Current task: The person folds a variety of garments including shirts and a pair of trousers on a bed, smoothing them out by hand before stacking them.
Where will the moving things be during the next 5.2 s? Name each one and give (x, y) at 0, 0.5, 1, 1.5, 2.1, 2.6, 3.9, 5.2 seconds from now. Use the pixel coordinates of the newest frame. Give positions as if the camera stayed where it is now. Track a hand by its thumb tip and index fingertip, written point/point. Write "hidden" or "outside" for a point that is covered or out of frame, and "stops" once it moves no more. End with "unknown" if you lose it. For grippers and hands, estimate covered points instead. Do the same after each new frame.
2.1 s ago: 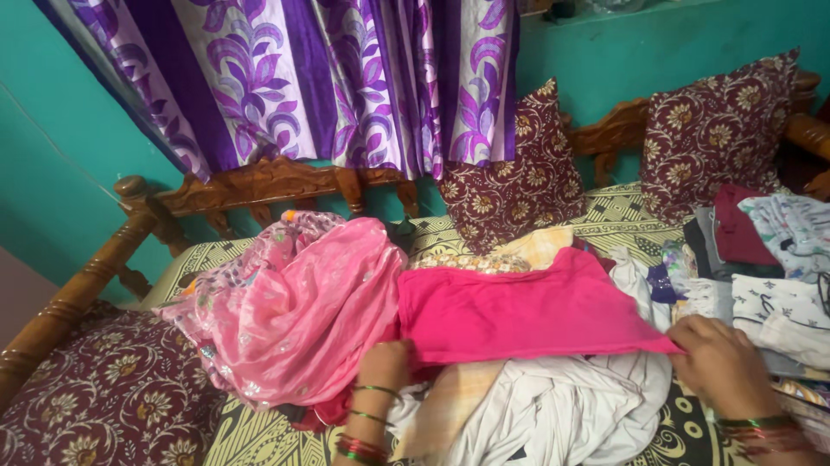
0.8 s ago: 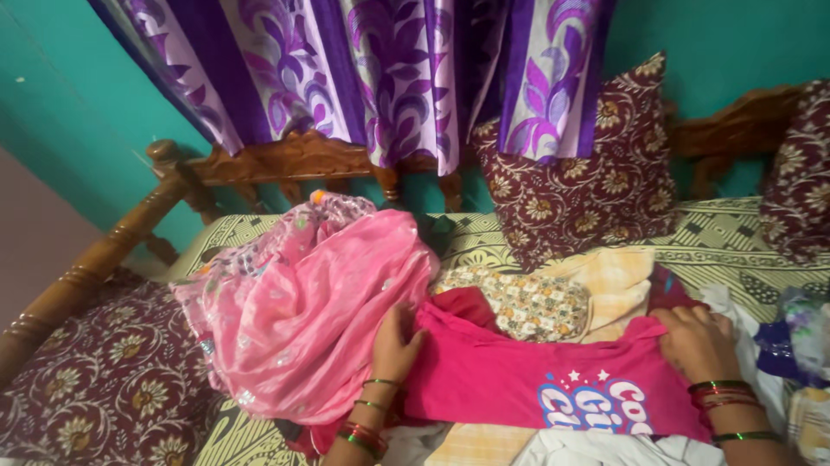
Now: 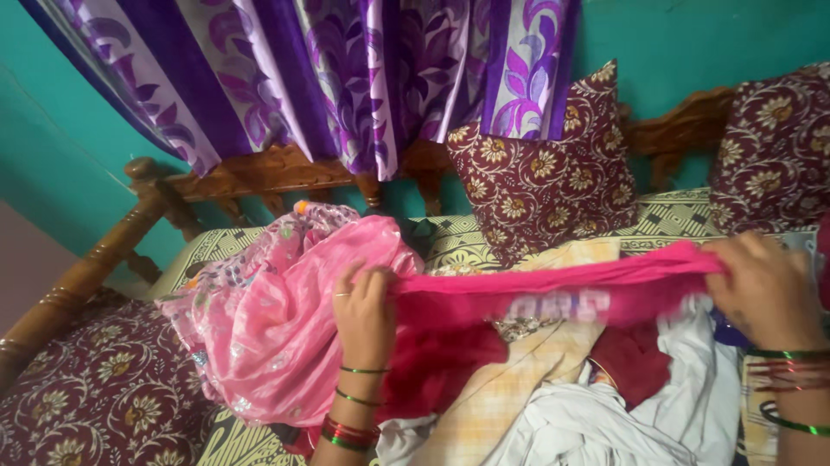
bright pink printed T-shirt: (558, 296) (534, 350) (556, 365) (545, 371) (532, 368) (518, 362) (522, 360) (531, 357)
left hand: (388, 290)/(393, 282) (383, 391)/(408, 387) (466, 386)/(447, 347) (480, 395)/(453, 344) (606, 425)/(587, 377) (614, 408)/(598, 370) (589, 398)/(577, 361) (537, 435)/(524, 376)
right hand: (714, 277)/(711, 254) (689, 409)/(674, 393) (502, 385)/(508, 350) (627, 385)/(634, 365) (676, 400)/(667, 394) (627, 352)/(600, 314) (641, 349)/(663, 362) (609, 348)/(632, 332)

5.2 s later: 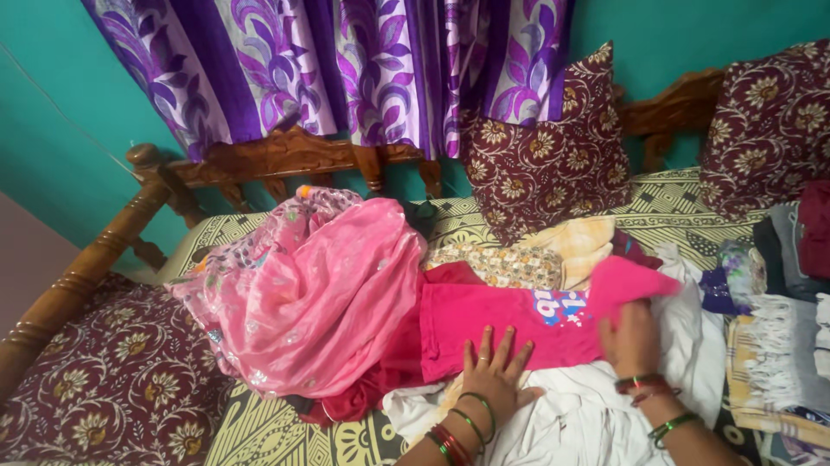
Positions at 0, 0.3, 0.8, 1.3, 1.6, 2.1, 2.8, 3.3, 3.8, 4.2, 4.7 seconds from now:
bright pink printed T-shirt: (534, 324) (507, 329) (506, 329) (516, 331) (540, 325) (488, 321) (467, 323) (465, 326) (484, 326) (542, 350) outside
left hand: (543, 392)/(529, 340) (544, 394)/(528, 344) (541, 394)/(526, 346) (550, 386)/(527, 329) (555, 389)/(531, 338) (449, 310)/(464, 316) (448, 313)/(435, 320) (449, 322)/(435, 325) (457, 306)/(456, 310) (522, 327)/(504, 307) (660, 354)/(647, 321)
right hand: (606, 314)/(628, 298) (582, 336)/(557, 308) (568, 339)/(534, 305) (596, 322)/(601, 326) (613, 314)/(617, 319) (488, 338)/(488, 317) (472, 322)/(476, 290) (476, 314)/(494, 287) (510, 358)/(530, 314) (537, 404)/(547, 331) outside/(819, 319)

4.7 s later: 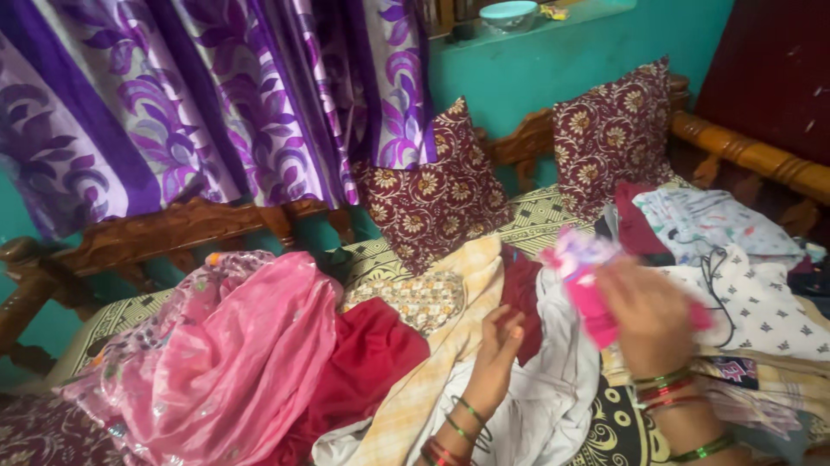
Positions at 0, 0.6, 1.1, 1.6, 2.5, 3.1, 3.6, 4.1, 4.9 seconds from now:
bright pink printed T-shirt: (599, 285) (699, 290) (622, 287) stops
white T-shirt: (499, 421) (499, 421) (499, 421) (499, 421) (499, 421) (472, 413) (491, 334) (435, 335) (467, 337)
left hand: (517, 329)/(508, 306) (626, 345)/(606, 304) (519, 379)/(515, 320) (365, 393)/(355, 363) (386, 368)/(388, 348) (400, 373)/(402, 361) (430, 397)/(417, 375) (354, 346)/(359, 343) (403, 377)/(411, 358)
right hand: (616, 294)/(598, 272) (624, 326)/(657, 261) (532, 331)/(534, 289) (448, 357)/(436, 326) (510, 339)/(526, 330) (485, 378)/(487, 360) (554, 248)/(559, 253) (507, 294)/(511, 279) (436, 373)/(418, 351)

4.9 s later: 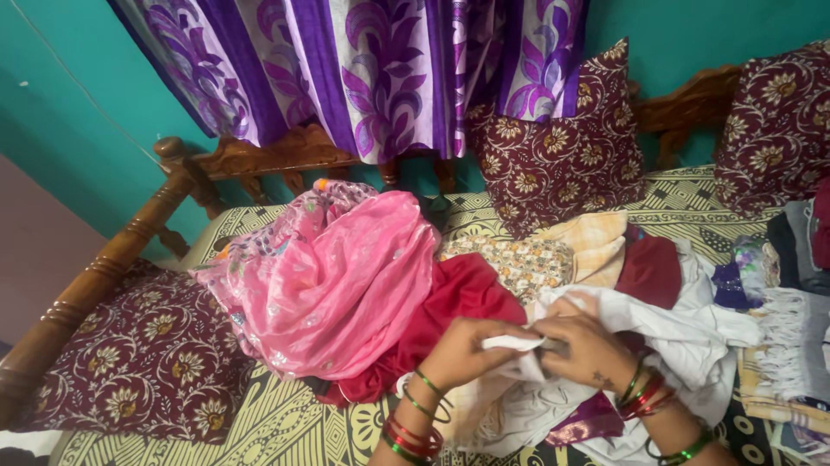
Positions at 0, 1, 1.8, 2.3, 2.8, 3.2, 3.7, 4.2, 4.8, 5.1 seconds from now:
white T-shirt: (610, 337) (541, 355) (561, 373) (563, 366) (557, 354) (544, 352) (537, 351) (576, 314) (544, 286) (530, 293)
left hand: (514, 355)/(525, 336) (477, 405)/(477, 393) (501, 345)/(488, 350) (561, 463)/(576, 445) (520, 333)/(514, 328) (516, 326)/(511, 316) (626, 299)/(612, 267) (497, 283)/(496, 264) (389, 186)/(393, 164) (440, 251)/(419, 211)
right hand: (545, 357)/(529, 328) (593, 319)/(599, 288) (616, 314)/(627, 295) (617, 327)/(621, 302) (575, 368)/(567, 321) (563, 328)/(572, 322) (628, 283)/(631, 274) (709, 266)/(718, 262) (730, 180)/(733, 180) (612, 250)/(608, 237)

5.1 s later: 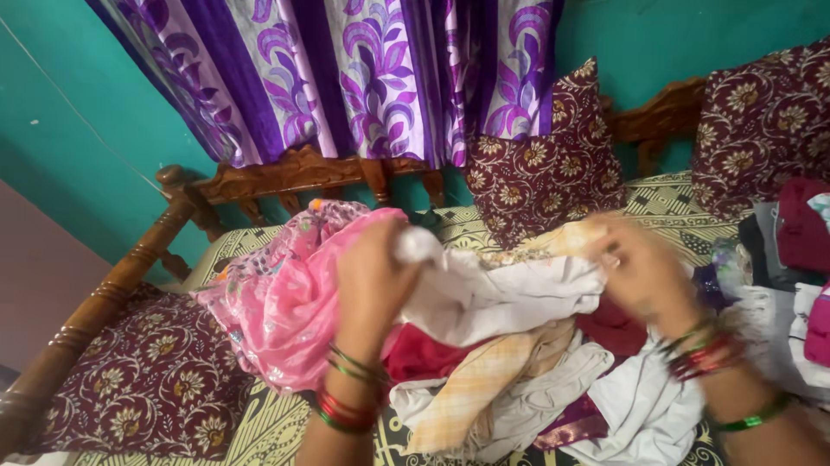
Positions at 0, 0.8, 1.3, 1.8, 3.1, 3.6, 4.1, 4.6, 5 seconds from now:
white T-shirt: (499, 295) (452, 306) (521, 149) (540, 287) (529, 333) (534, 348) (542, 335) (542, 339) (550, 330)
left hand: (425, 261)/(404, 224) (342, 304)/(336, 286) (281, 217)/(260, 189) (401, 276)/(412, 274) (385, 427)/(390, 412) (417, 335)/(407, 330) (434, 340)/(422, 303) (413, 345)/(413, 323) (430, 283)/(432, 260)
right hand: (591, 255)/(588, 243) (531, 239)/(533, 240) (697, 166)/(685, 159) (678, 315)/(659, 298) (695, 377)/(675, 350) (647, 345)/(622, 326) (626, 349)/(621, 333) stops

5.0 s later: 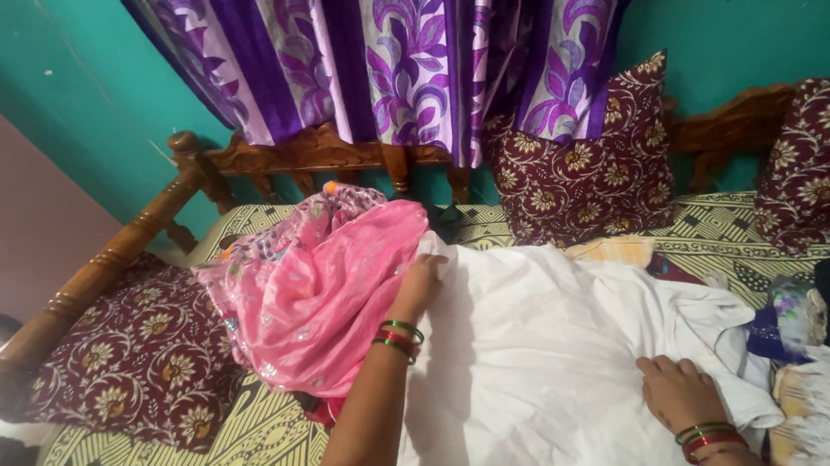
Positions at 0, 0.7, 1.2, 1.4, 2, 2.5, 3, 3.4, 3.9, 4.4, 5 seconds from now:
white T-shirt: (564, 356) (560, 355) (566, 368) (560, 379) (559, 351) (557, 349) (557, 378) (541, 343) (537, 350) (540, 359) (530, 352)
left hand: (439, 285)/(444, 260) (472, 330)/(454, 294) outside/(544, 458) outside/(537, 446) (478, 429)/(475, 410) (355, 414)/(372, 398) (341, 414)/(359, 408) (406, 281)/(404, 278) (420, 287)/(408, 278) (419, 292)/(415, 282) (387, 300)/(379, 288)
right hand: (646, 384)/(641, 366) (592, 382)/(593, 344) (579, 418)/(576, 406) outside/(550, 447) (718, 435)/(698, 411) (752, 419)/(738, 408) (773, 449)/(759, 435) (670, 314)/(675, 311) (651, 326)/(652, 326) (639, 339)/(636, 335) (596, 281)/(599, 273)

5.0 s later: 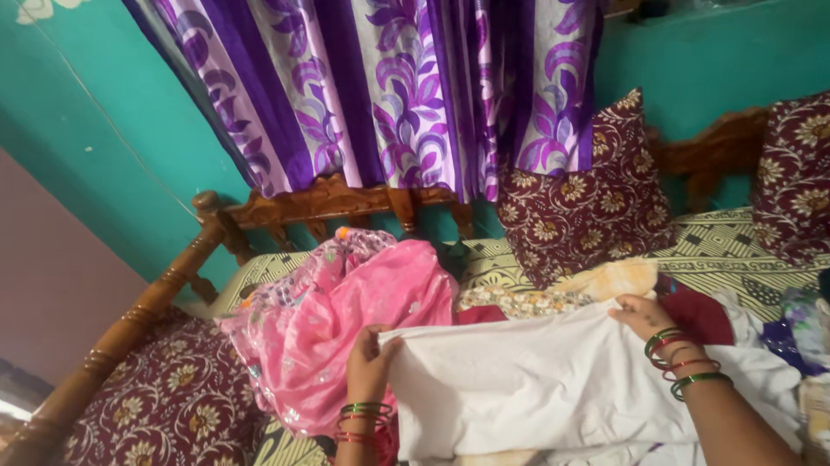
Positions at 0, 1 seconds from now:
white T-shirt: (545, 386) (585, 335)
left hand: (398, 341)/(390, 330) (380, 324)/(388, 293)
right hand: (603, 309)/(606, 300) (674, 298)/(664, 285)

